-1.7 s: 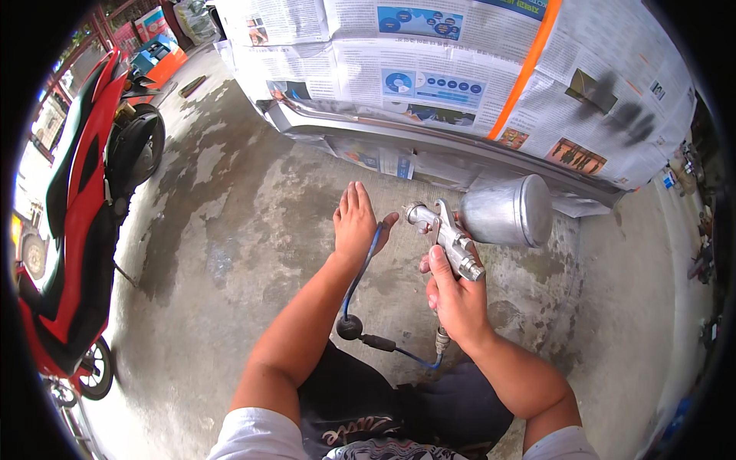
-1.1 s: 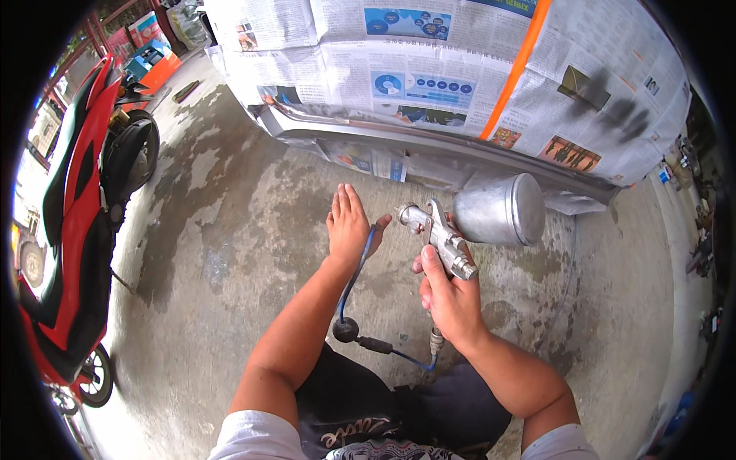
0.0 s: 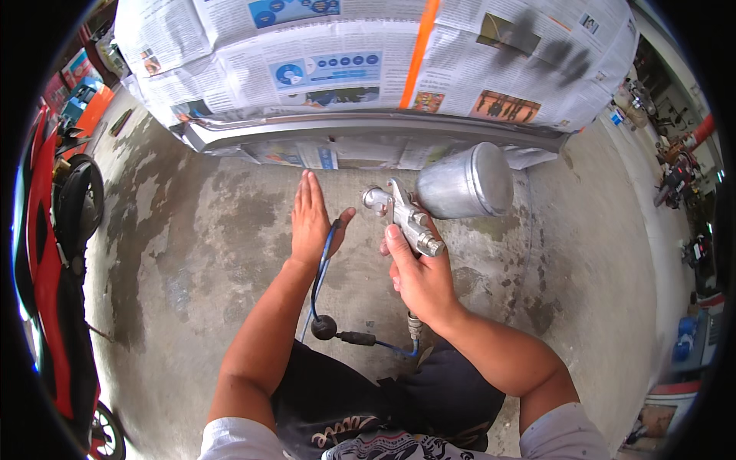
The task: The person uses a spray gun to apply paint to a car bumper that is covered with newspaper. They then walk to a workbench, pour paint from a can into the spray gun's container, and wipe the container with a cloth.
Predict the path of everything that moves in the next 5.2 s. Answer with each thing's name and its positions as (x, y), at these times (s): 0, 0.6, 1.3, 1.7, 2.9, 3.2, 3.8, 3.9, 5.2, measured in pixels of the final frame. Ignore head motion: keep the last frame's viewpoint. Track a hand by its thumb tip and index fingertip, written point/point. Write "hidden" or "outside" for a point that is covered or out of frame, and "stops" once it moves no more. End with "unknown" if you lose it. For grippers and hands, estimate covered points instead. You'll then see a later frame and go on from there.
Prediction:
silver spray gun with paint cup: (430, 198) (557, 227) (621, 250) (619, 254) (562, 209) (490, 191) (347, 188) (333, 191) (321, 193)
blue air hose with black filter: (323, 325) (401, 322) (430, 327) (428, 328) (382, 322) (348, 323) (277, 344) (269, 349) hidden
left hand: (351, 212)/(310, 173) (444, 226)/(427, 177) (459, 238)/(454, 194) (456, 244)/(452, 201) (408, 210)/(383, 166) (373, 208)/(342, 163) (289, 220)/(247, 185) (279, 225)/(234, 190) unknown
right hand: (390, 230)/(392, 207) (535, 239)/(526, 233) (607, 239)/(600, 237) (608, 243)/(601, 240) (541, 209)/(532, 208) (459, 203)/(450, 199) (316, 224)/(315, 212) (301, 228)/(300, 214) (291, 233)/(290, 214)

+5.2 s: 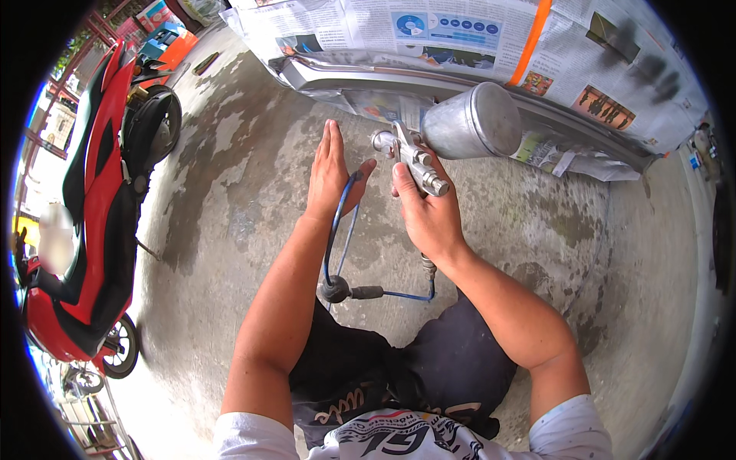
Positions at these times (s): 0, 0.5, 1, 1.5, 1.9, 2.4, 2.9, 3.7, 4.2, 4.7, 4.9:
silver spray gun with paint cup: (435, 136) (436, 136) (443, 137) (444, 137) (443, 136) (447, 134) (410, 137) (317, 137) (288, 167) (305, 162) (291, 164)
blue air hose with black filter: hidden hidden (336, 288) (337, 284) (338, 286) (331, 289) (306, 307) (265, 273) (276, 262) (266, 260) (265, 267)
right hand: (397, 166)/(397, 151) (399, 168)/(398, 151) (403, 167)/(404, 149) (403, 171)/(406, 150) (402, 170)/(405, 150) (407, 167)/(409, 150) (377, 161)/(374, 166) (280, 156)/(302, 139) (260, 178)/(273, 172) (282, 187)/(285, 179) (275, 187)/(279, 177)

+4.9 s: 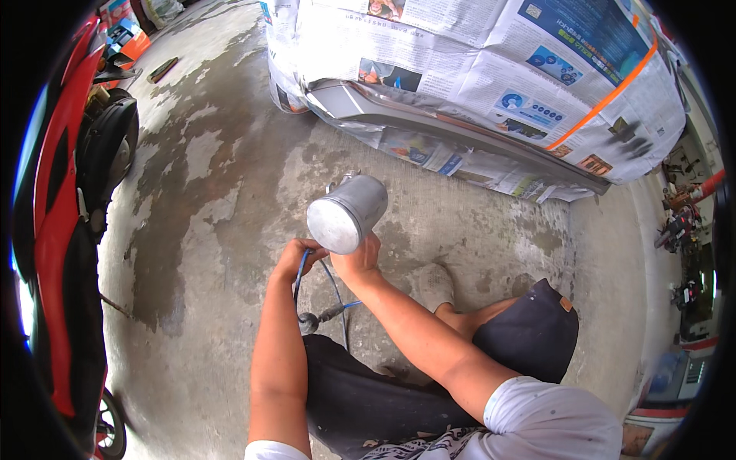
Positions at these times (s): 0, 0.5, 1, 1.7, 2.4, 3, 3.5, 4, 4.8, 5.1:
silver spray gun with paint cup: (348, 208) (331, 169) (363, 200) (326, 160) (344, 138) (494, 228) (434, 187) (547, 220) (607, 228) (619, 237)
blue air hose with black filter: (307, 322) (320, 315) (331, 295) (324, 303) (304, 292) (349, 294) (374, 316) (474, 308) (587, 308) (623, 308)
left hand: (325, 251)/(325, 247) (330, 249)/(331, 248) (348, 219)/(347, 203) (318, 213)/(322, 213) (315, 216)/(314, 216) (381, 226)/(374, 225) (380, 246)/(373, 241) (486, 247)/(477, 242) (582, 297)/(576, 294) (619, 294)/(615, 288)
right hand: (328, 234)/(333, 223) (329, 212)/(330, 190) (353, 226)/(355, 218) (322, 195)/(324, 175) (318, 172)/(331, 150) (457, 215)/(478, 207) (407, 204)/(418, 185) (529, 225)/(536, 214) (600, 230)/(598, 226) (611, 231)/(611, 229)

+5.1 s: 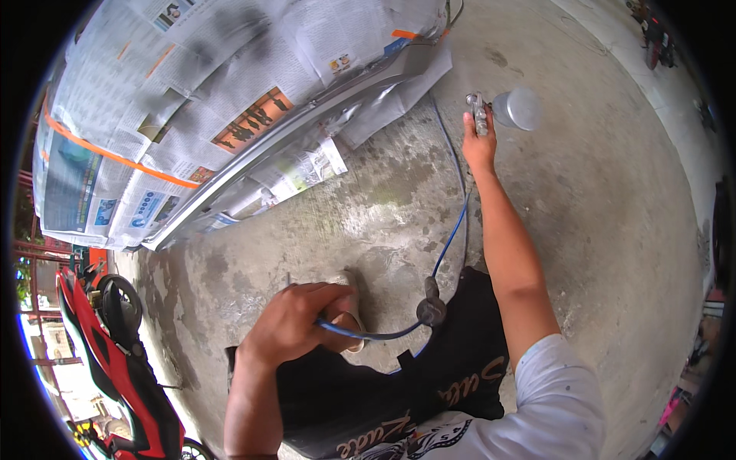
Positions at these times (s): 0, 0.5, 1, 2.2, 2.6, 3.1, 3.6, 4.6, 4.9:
silver spray gun with paint cup: (497, 110) (365, 168) (232, 229) (405, 115) (483, 66) (219, 216) (157, 254) (436, 73) (495, 52)
blue air hose with black filter: (430, 312) (369, 349) (324, 351) (381, 339) (349, 333) (280, 380) (215, 356) (379, 338) (457, 288)
left hand: (344, 311)/(348, 294) (347, 326)/(343, 324) (297, 340)/(295, 339) (326, 296)/(334, 293) (290, 342)/(291, 335) (263, 370)/(262, 370) (231, 381)/(232, 396) (340, 340)/(348, 333) (389, 324)/(402, 319)
right hand: (464, 116)/(475, 107) (328, 192)/(341, 168) (216, 260)/(223, 238) (375, 142)/(382, 142) (440, 81)/(454, 72) (198, 245)/(207, 217) (147, 279)/(151, 262) (394, 105)/(406, 96) (464, 63)/(471, 60)

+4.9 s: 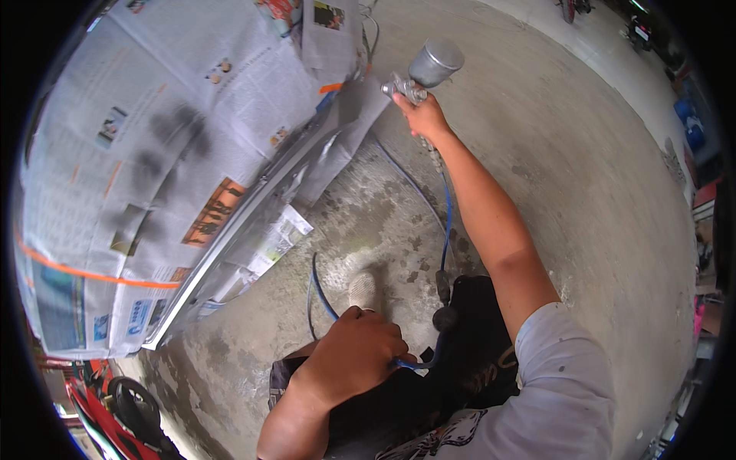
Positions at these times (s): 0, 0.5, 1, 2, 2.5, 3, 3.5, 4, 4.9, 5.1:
silver spray gun with paint cup: (421, 76) (419, 105) (425, 124) (452, 170) (408, 201) (404, 222) (325, 278) (266, 350) (186, 400) (183, 402)
blue air hose with black filter: (445, 319) (456, 299) (451, 298) (421, 358) (412, 377) (378, 411) (353, 429) (284, 431) (233, 392) (261, 397)
left hand: (395, 368)/(405, 360) (406, 361)/(406, 362) (414, 358)/(417, 355) (417, 256)/(404, 246) (341, 318)/(338, 322) (347, 388)/(335, 378) (346, 407)/(332, 404) (256, 384)/(257, 390) (251, 382)/(249, 374) (249, 386)/(248, 381)
right hand: (394, 97)/(400, 90) (405, 135)/(410, 131) (399, 146)/(404, 134) (434, 175)/(423, 181) (370, 217)/(373, 212) (364, 235)/(373, 222) (301, 298)/(307, 284) (246, 347)/(256, 337) (195, 411)/(188, 398) (190, 412)/(184, 399)

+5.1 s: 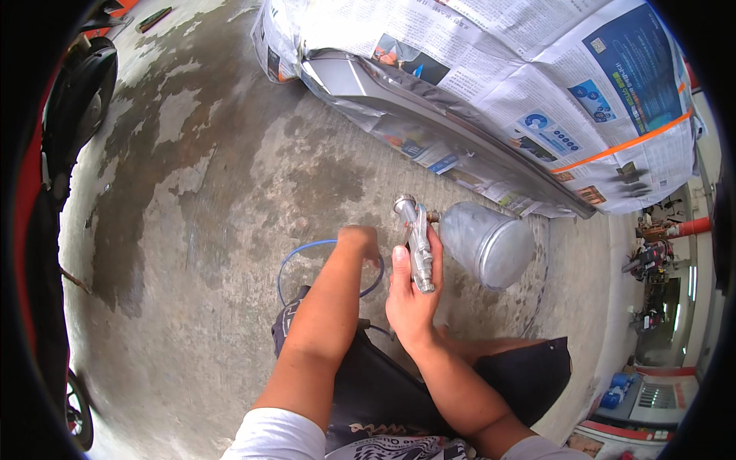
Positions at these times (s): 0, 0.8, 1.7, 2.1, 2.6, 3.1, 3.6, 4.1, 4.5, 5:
silver spray gun with paint cup: (453, 235) (461, 208) (492, 233) (500, 240) (504, 245) (497, 246) (504, 249) (510, 252) stops
blue air hose with black filter: (370, 289) (346, 327) (339, 334) (345, 332) (344, 333) (345, 331) (346, 327) (357, 299) (352, 301) (350, 303)
left hand: (375, 266)/(364, 257) (330, 245)/(320, 236) (348, 244)/(340, 233) (348, 245)/(339, 233) (349, 245)/(341, 233) (351, 243)/(344, 232) (355, 234)/(349, 221) (350, 176)/(323, 146) stops
right hand: (397, 248)/(418, 222) (412, 254)/(425, 209) (439, 284)/(460, 228) (445, 289)/(466, 231) (448, 292)/(470, 235) (445, 293)/(462, 240) (455, 294)/(470, 245) (460, 295)/(476, 249) stops

